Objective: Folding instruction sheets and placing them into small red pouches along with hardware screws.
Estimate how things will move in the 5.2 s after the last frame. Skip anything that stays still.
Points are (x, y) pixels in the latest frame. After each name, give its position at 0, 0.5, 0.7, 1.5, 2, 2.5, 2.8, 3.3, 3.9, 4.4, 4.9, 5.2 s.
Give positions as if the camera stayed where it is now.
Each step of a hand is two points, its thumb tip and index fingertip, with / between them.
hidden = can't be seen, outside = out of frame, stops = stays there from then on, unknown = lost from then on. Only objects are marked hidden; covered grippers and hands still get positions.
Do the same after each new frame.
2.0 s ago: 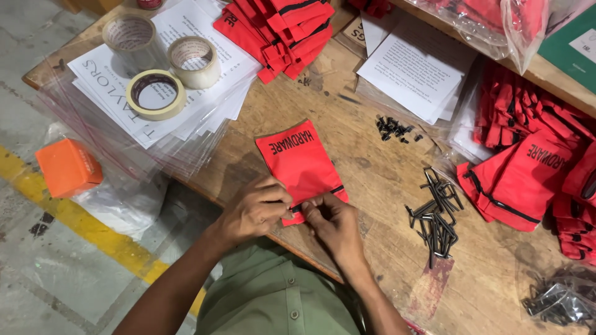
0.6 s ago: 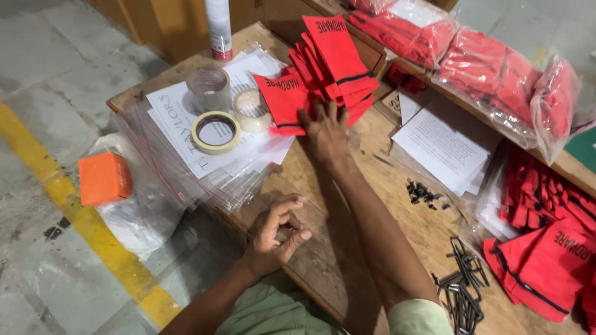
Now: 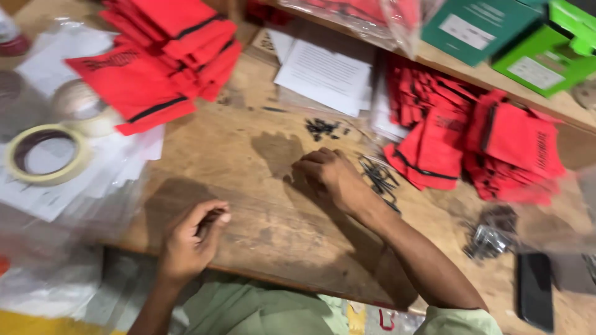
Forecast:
white printed instruction sheet: (326, 72) (326, 72) (326, 72) (322, 68) (321, 67) (315, 69) (291, 67) (291, 67) (291, 67) (286, 56) (194, 195) (207, 195)
left hand: (226, 216)/(224, 205) (239, 214)/(235, 202) (239, 216)/(236, 204) (230, 220)/(226, 209) (229, 217)/(226, 206) (227, 221)/(222, 209) (228, 221)/(224, 208) (228, 226)/(223, 215) (229, 221)/(225, 207) (226, 218)/(222, 205) (204, 202)/(199, 193) (208, 206)/(208, 199)
right hand: (312, 181)/(296, 168) (329, 105)/(331, 87) (327, 97)/(323, 93) (282, 89)/(272, 72) (296, 62)/(287, 48) (295, 62)/(299, 41) (263, 61)/(256, 59) (386, 218)/(352, 211) (330, 100)/(328, 92) (301, 98)/(300, 92) (243, 192)/(243, 167) (269, 153)/(279, 116)

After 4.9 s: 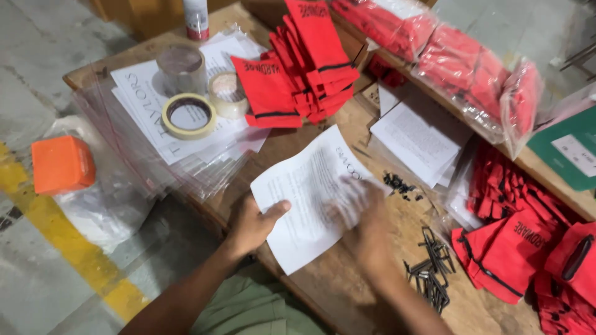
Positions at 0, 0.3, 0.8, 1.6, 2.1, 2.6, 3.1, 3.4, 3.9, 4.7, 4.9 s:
white printed instruction sheet: (315, 197) (314, 202) (324, 190) (297, 199) (296, 197) (295, 208) (295, 214) (299, 217) (306, 208) (322, 195) (319, 196)
left hand: (286, 204)/(283, 194) (292, 209)/(292, 203) (261, 185)/(239, 159) (267, 184)/(276, 176) (272, 185)/(282, 179) (270, 192)/(259, 167) (268, 208)/(285, 185) (269, 212)/(287, 187) (269, 206)/(289, 183) (302, 251)/(304, 237) (301, 252)/(301, 238)
right hand: (330, 213)/(340, 192) (354, 190)/(374, 163) (388, 204)/(415, 188) (322, 244)/(307, 209) (315, 246)/(302, 213) (321, 250)/(313, 219) (315, 218)/(319, 192) (312, 195)/(313, 165) (342, 271)/(346, 245) (337, 227)/(336, 199) (326, 236)/(318, 208)

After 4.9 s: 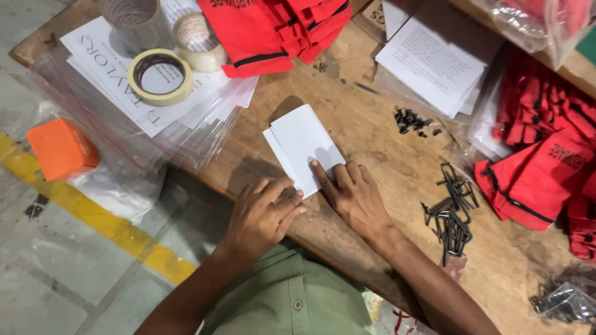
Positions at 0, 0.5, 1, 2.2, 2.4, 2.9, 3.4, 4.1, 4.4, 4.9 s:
white printed instruction sheet: (304, 151) (302, 149) (310, 151) (308, 151) (304, 149) (303, 149) (326, 144) (311, 111) (309, 121) (292, 98)
red HARDWARE zip pouch: (547, 181) (547, 181) (547, 181) (547, 181) (547, 181) (547, 181) (547, 181) (556, 118) (413, 139) (448, 130)
left hand: (301, 211)/(300, 196) (302, 207)/(298, 192) (325, 201)/(310, 192) (320, 137)/(322, 112) (313, 141)/(311, 106) (307, 146)/(303, 104) (307, 136)/(307, 132) (296, 116)/(290, 115) (290, 119)/(286, 118) (271, 110)/(268, 104)
right hand: (329, 187)/(314, 159) (330, 192)/(309, 167) (343, 180)/(349, 152) (343, 176)/(345, 156) (325, 145)/(327, 126) (323, 159)/(339, 142) (398, 137)/(411, 124) (558, 158)/(563, 159) (419, 167)/(465, 141) (496, 136)/(527, 108)

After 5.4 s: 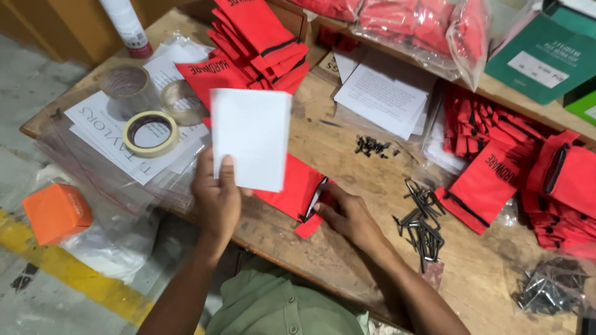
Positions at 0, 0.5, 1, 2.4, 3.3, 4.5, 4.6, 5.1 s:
white printed instruction sheet: (250, 140) (341, 204) (358, 202) (380, 194) (370, 198) (355, 214) (355, 204) (351, 207)
red HARDWARE zip pouch: (291, 189) (280, 178) (283, 177) (287, 186) (283, 184) (288, 173) (298, 163) (299, 159)
left hand: (225, 160)/(225, 147) (315, 192)/(315, 176) (309, 198)/(304, 195) (319, 216)/(318, 206) (319, 201)/(318, 188) (324, 195)/(327, 186) (318, 198)/(323, 186) (316, 198)/(316, 188)
right hand: (321, 200)/(323, 185) (358, 199)/(360, 175) (369, 208)/(375, 169) (342, 229)/(336, 205) (327, 230)/(316, 219) (350, 206)/(350, 205) (353, 199)/(352, 200) (347, 196)/(344, 193)

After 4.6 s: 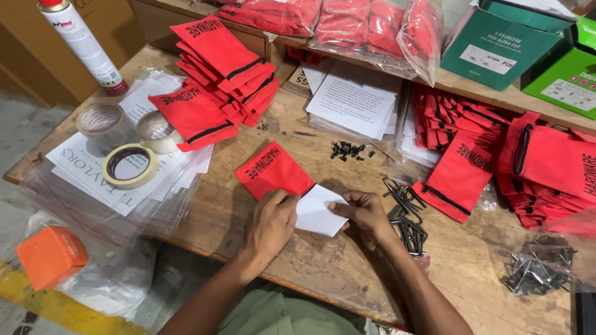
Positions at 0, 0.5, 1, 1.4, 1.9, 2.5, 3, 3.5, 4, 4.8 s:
white printed instruction sheet: (319, 210) (316, 210) (315, 211) (318, 202) (311, 201) (313, 195) (314, 193) (295, 201) stops
red HARDWARE zip pouch: (275, 178) (274, 175) (270, 176) (283, 168) (277, 185) (279, 186) (275, 192) (273, 197) (263, 196) (265, 194)
left hand: (295, 209)/(297, 197) (293, 210)/(292, 199) (298, 200)/(299, 194) (301, 204)/(304, 189) (299, 198)/(299, 187) (300, 203)/(304, 190) (299, 205)/(305, 187) (297, 213)/(297, 185) (287, 205)/(288, 187) (282, 199)/(281, 191)
right hand: (331, 206)/(332, 207) (323, 204)/(321, 201) (323, 214)/(323, 215) (326, 202)/(329, 208) (316, 213)/(313, 204) (305, 210)/(306, 214) (302, 217)/(305, 207) (315, 209)/(310, 210) (377, 198)/(374, 191) (357, 181)/(354, 180)

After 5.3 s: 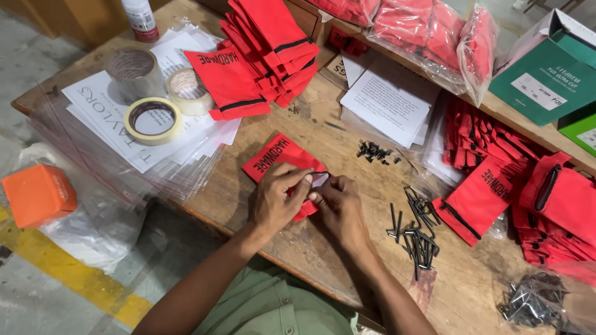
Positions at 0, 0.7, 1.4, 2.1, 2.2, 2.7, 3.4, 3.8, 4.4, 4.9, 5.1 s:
left hand: (310, 179)/(312, 169) (316, 179)/(304, 185) (329, 139)/(352, 158) (319, 138)/(345, 155) stops
right hand: (318, 192)/(320, 186) (351, 190)/(342, 178) (369, 159)/(369, 148) (367, 154)/(360, 137) (375, 154)/(368, 140) (368, 155)/(368, 148) (357, 155)/(356, 146) (394, 159)/(390, 151) (374, 161)/(372, 154) (362, 158)/(356, 142) (387, 151)/(384, 142)

